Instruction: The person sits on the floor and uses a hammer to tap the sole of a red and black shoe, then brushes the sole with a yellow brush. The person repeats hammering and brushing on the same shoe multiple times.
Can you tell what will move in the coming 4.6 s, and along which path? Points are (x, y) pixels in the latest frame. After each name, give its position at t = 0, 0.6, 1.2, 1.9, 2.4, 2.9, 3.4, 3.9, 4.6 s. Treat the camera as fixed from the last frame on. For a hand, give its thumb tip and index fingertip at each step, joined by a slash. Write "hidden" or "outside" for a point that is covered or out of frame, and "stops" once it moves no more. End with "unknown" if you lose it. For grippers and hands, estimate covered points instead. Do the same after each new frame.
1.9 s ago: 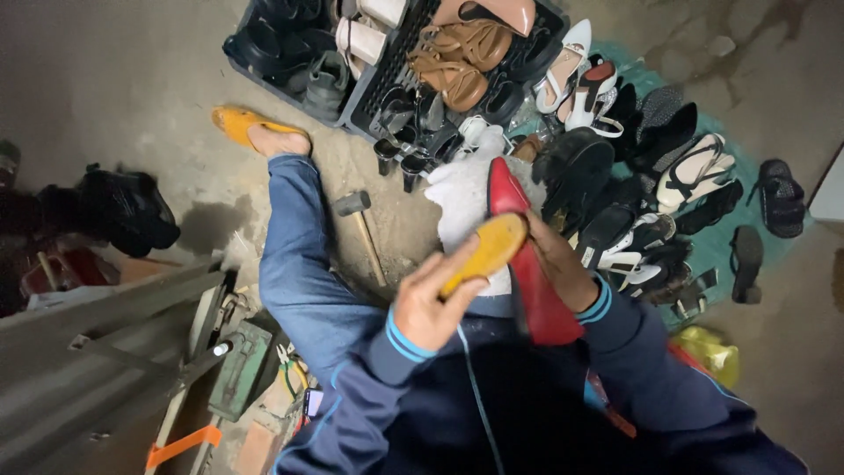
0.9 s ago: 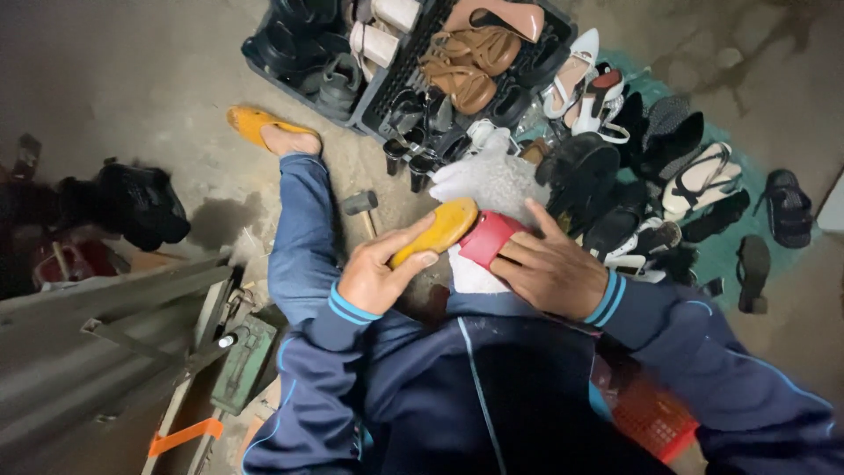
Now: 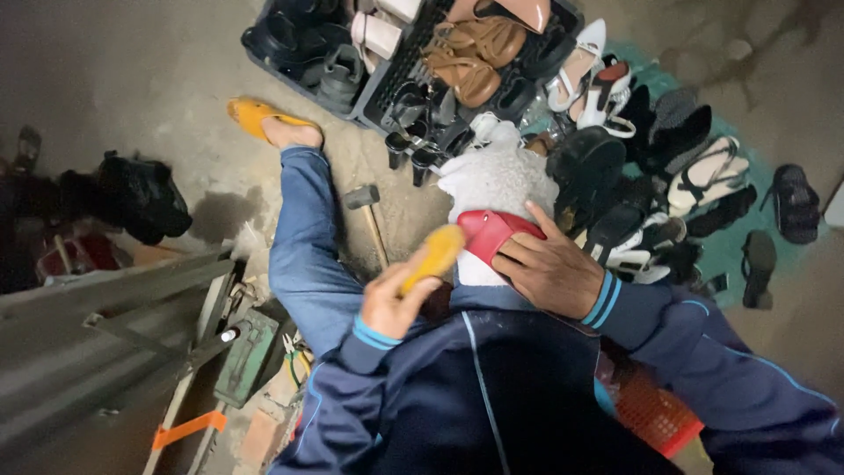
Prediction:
yellow shoe brush: (434, 257) (443, 218) (420, 241) (443, 260) (437, 224) (460, 234) (473, 255) (486, 266) (295, 272)
red flat shoe: (496, 236) (496, 261) (530, 248) (557, 236) (483, 248) (503, 250) (501, 252) (494, 242) (506, 168)
left hand: (439, 281)/(430, 251) (467, 251)/(434, 208) (446, 263)/(408, 223) (443, 279)/(431, 242) (435, 246)/(417, 210) (459, 259)/(441, 231) (473, 278)/(461, 248) (484, 291)/(474, 244) (309, 284)/(277, 267)
right hand: (507, 266)/(495, 261) (523, 292)/(494, 276) (493, 281)/(491, 251) (482, 280)/(501, 279) (489, 298)/(500, 282) (518, 307)/(529, 292) (516, 312)/(533, 299) (510, 308)/(525, 294) (517, 227)/(524, 219)

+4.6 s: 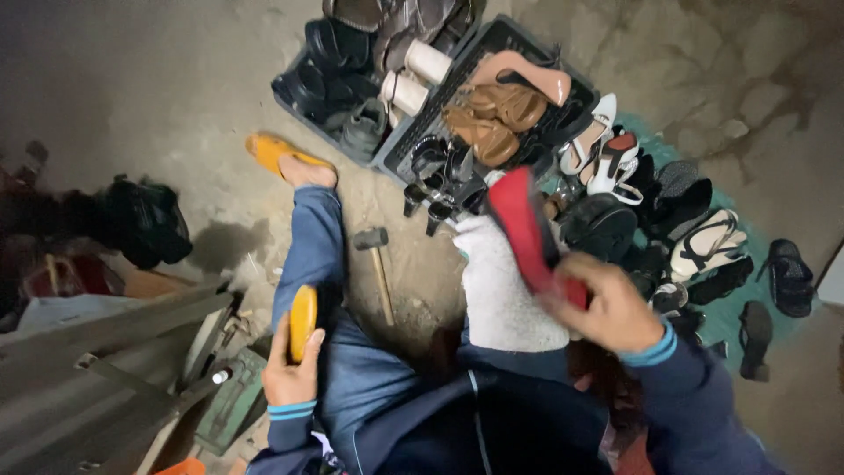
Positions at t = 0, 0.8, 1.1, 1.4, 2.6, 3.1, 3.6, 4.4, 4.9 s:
yellow shoe brush: (303, 321) (299, 307) (296, 301) (293, 305) outside outside outside (406, 459) (373, 428)
red flat shoe: (527, 235) (487, 115) (446, 120) (451, 129) (453, 117) stops
red flat shoe: hidden hidden hidden hidden outside outside outside (453, 369) (596, 360)
left hand: (317, 336)/(285, 315) (326, 341)/(288, 337) (325, 342)/(288, 335) (330, 339)/(293, 333) outside outside outside (441, 401)/(412, 380) (415, 376)/(371, 331)
right hand: (542, 302)/(549, 294) (477, 137)/(496, 136) (434, 133)/(450, 132) (454, 128)/(466, 117) (531, 156)/(549, 168) unknown

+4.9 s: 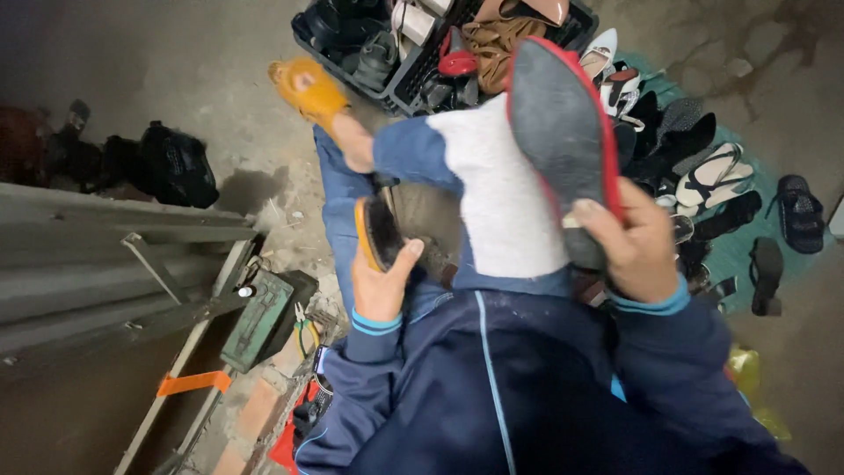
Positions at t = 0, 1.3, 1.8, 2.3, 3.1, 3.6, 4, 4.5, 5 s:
yellow shoe brush: (376, 234) (420, 183) (406, 193) stops
red flat shoe: (564, 139) (585, 117) (578, 118) (564, 84) (569, 167) (563, 113) (558, 99) (566, 92) (586, 65)
rubber mallet with wooden handle: (380, 169) (380, 169) (370, 118) (362, 82) outside outside outside (611, 10) (659, 1)
left hand: (418, 245)/(377, 211) (417, 211)/(406, 225) (309, 81)/(316, 83) (352, 163)/(360, 161) (484, 124)/(485, 149) (481, 127)/(480, 150) (493, 157)/(495, 151) (501, 184)/(507, 188) (519, 186)/(517, 198)
right hand: (583, 207)/(576, 196) (605, 176)/(624, 185) (597, 174)/(615, 180) (593, 144)/(594, 157) (599, 191)/(585, 200) (576, 131)/(569, 144) (568, 112)/(567, 123) (583, 114)/(576, 127) (545, 120)/(564, 130)

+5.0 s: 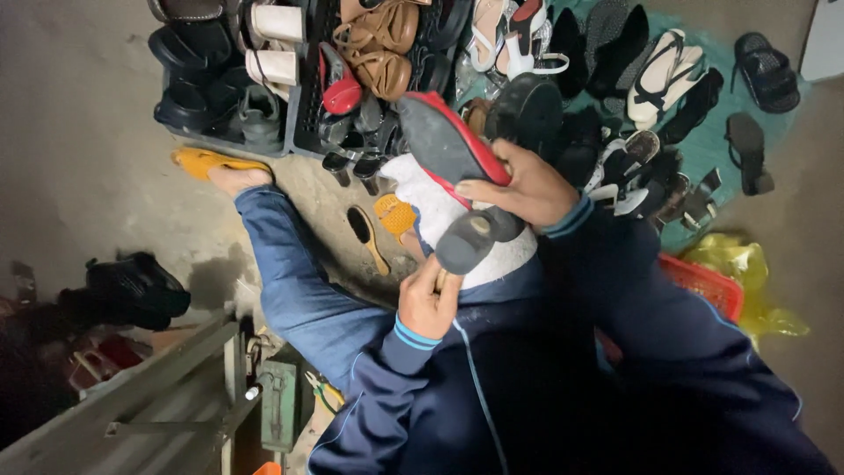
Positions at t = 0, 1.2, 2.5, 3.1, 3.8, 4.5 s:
red flat shoe: (455, 156) (529, 127) (471, 190) (457, 174) (455, 155) (473, 147)
rubber mallet with wooden handle: (463, 247) (461, 243) (412, 186) (390, 196) (423, 233) (437, 238)
left hand: (451, 264)/(454, 274) (441, 270)/(442, 238) (408, 218)/(404, 213) (389, 220)/(395, 240) (410, 257)/(416, 253) (425, 258)/(423, 236)
right hand: (449, 185)/(475, 178) (504, 169)/(513, 163) (457, 184)/(469, 159) (455, 166)/(461, 139) (456, 154)/(481, 174) (482, 139)/(487, 167)

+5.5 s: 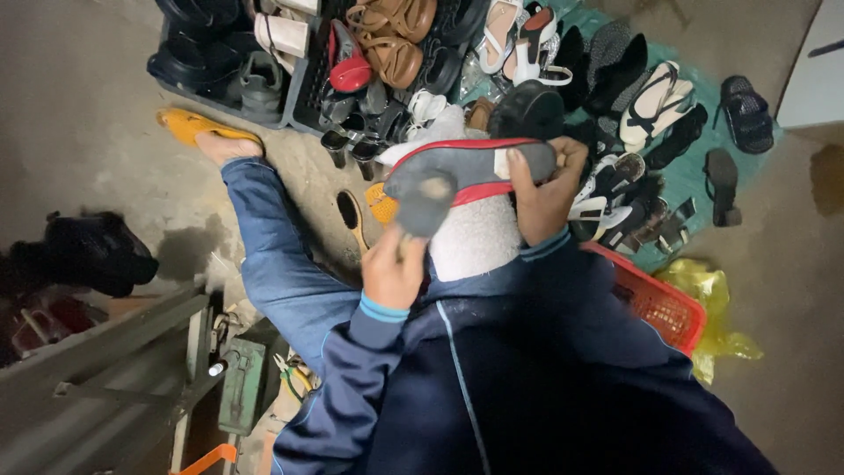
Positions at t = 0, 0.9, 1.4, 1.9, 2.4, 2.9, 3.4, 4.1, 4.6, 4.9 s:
yellow shoe brush: (351, 218) (351, 218) (351, 218) (351, 218) (351, 218) (353, 213) (335, 195) (396, 175) (409, 182) (437, 225)
red flat shoe: (472, 170) (458, 181) (434, 180) (432, 173) (436, 171) (429, 163) (420, 179) (461, 171) (463, 175) (455, 163)
rubber mallet with wooden handle: (425, 207) (446, 210) (331, 203) (332, 204) (327, 211) stops
left hand: (406, 235)/(408, 237) (429, 226)/(431, 234) (336, 219)/(332, 216) (238, 129)/(241, 127) (200, 119)/(209, 121) (202, 126)/(211, 118) (320, 227)/(308, 213) (434, 223)/(400, 187) (424, 212)/(390, 173) (451, 249)/(425, 207)
right hand: (513, 153)/(554, 145) (489, 211)/(520, 188) (453, 221)/(485, 197) (452, 206)/(477, 177) (454, 203)/(475, 173) (450, 199)/(473, 169) (447, 216)/(463, 193) (467, 213)/(512, 168) (485, 249)/(502, 171) (477, 248)/(494, 172)

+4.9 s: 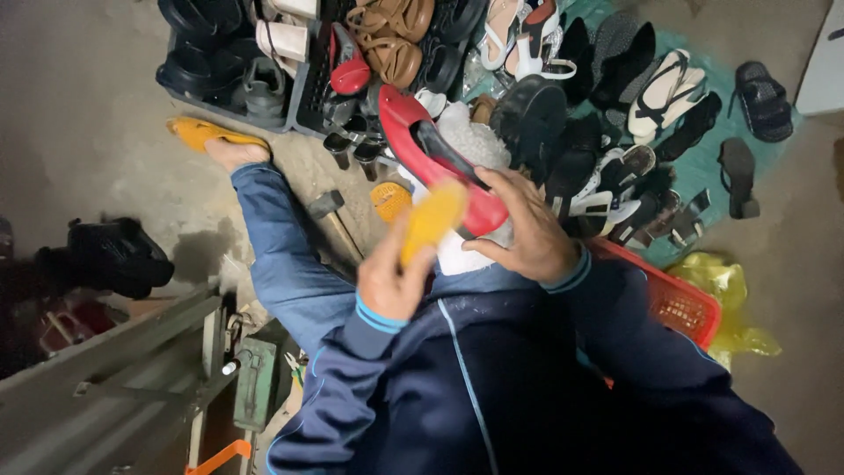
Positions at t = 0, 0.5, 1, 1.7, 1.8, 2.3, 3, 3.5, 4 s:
yellow shoe brush: (433, 222) (452, 233) (459, 222) (406, 205) (401, 194) (407, 192) (421, 209) (414, 192) (389, 193)
red flat shoe: (440, 161) (434, 175) (457, 215) (468, 225) (472, 214) (475, 215) (492, 230) (493, 224) (464, 250)
left hand: (439, 246)/(411, 206) (442, 267)/(418, 227) (438, 258)/(418, 219) (392, 231)/(365, 194) (396, 229)/(367, 190) (396, 223)/(370, 186) (407, 237)/(382, 204) (402, 224)/(384, 197) (384, 220)/(364, 191)
right hand: (466, 244)/(479, 170) (519, 210)/(483, 156) (503, 223)/(483, 193) (495, 262)/(493, 243) (501, 258)/(497, 241) (503, 259)/(505, 252) (517, 263)/(553, 205) (514, 257)/(557, 206) (498, 280)/(505, 231)

